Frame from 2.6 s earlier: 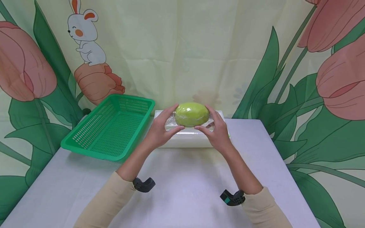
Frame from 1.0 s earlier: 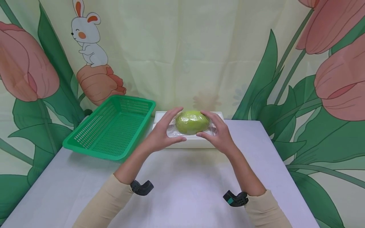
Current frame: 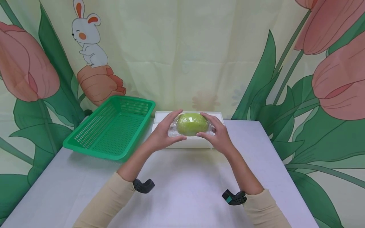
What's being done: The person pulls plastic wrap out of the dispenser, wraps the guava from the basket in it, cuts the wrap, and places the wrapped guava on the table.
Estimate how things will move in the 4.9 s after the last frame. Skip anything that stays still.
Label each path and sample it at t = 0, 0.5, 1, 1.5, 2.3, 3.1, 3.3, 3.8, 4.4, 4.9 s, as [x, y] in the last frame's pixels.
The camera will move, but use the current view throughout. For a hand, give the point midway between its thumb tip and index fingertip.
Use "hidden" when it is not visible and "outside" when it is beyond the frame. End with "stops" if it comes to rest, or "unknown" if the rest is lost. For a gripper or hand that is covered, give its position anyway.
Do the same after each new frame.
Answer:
right hand: [200, 124] [200, 126] [201, 127] [201, 124] [203, 121] [206, 119] [206, 119] [208, 119] [206, 122] [204, 124]

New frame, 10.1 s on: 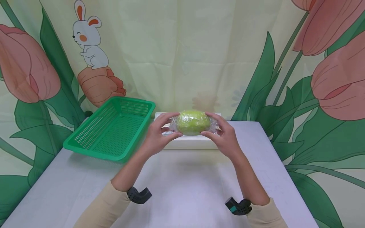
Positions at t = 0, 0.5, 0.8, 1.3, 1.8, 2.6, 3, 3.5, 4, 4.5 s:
green guava: [193, 122] [194, 121] [195, 121] [196, 122] [196, 125] [194, 130] [194, 133] [192, 133] [192, 132] [192, 130]
clear plastic wrap sheet: [193, 124] [194, 123] [195, 123] [196, 124] [196, 127] [194, 131] [193, 134] [192, 134] [192, 133] [192, 130]
left hand: [182, 125] [182, 124] [182, 124] [181, 126] [186, 128] [186, 130] [186, 135] [184, 134] [183, 134] [183, 131]
right hand: [206, 123] [207, 123] [208, 123] [211, 124] [211, 124] [202, 132] [201, 134] [199, 135] [201, 131] [201, 129]

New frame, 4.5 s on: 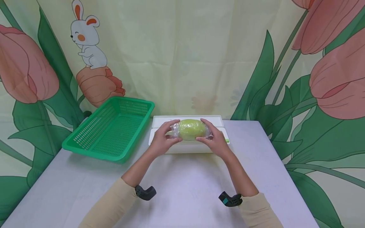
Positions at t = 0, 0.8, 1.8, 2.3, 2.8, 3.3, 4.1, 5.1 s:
green guava: [192, 129] [192, 126] [194, 123] [195, 123] [195, 123] [195, 124] [194, 146] [189, 163]
clear plastic wrap sheet: [192, 130] [192, 127] [194, 125] [194, 124] [194, 124] [195, 125] [194, 146] [189, 163]
left hand: [182, 130] [182, 128] [183, 126] [183, 125] [182, 126] [182, 127] [181, 148] [182, 163]
right hand: [200, 128] [201, 126] [203, 124] [205, 123] [205, 123] [207, 124] [205, 145] [193, 164]

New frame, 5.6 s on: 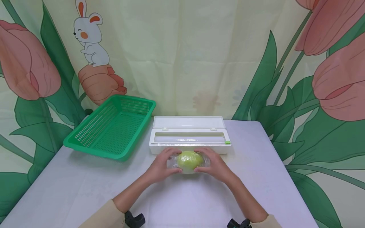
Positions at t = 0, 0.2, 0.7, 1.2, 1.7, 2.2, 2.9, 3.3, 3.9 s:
green guava: [189, 161] [190, 159] [188, 154] stops
clear plastic wrap sheet: [189, 161] [189, 159] [188, 154] stops
left hand: [184, 162] [184, 161] [183, 156] [182, 153] [183, 154] [177, 143] [165, 136] [163, 135] [160, 134]
right hand: [196, 162] [195, 160] [194, 156] [193, 153] [194, 153] [208, 143] [224, 139] stops

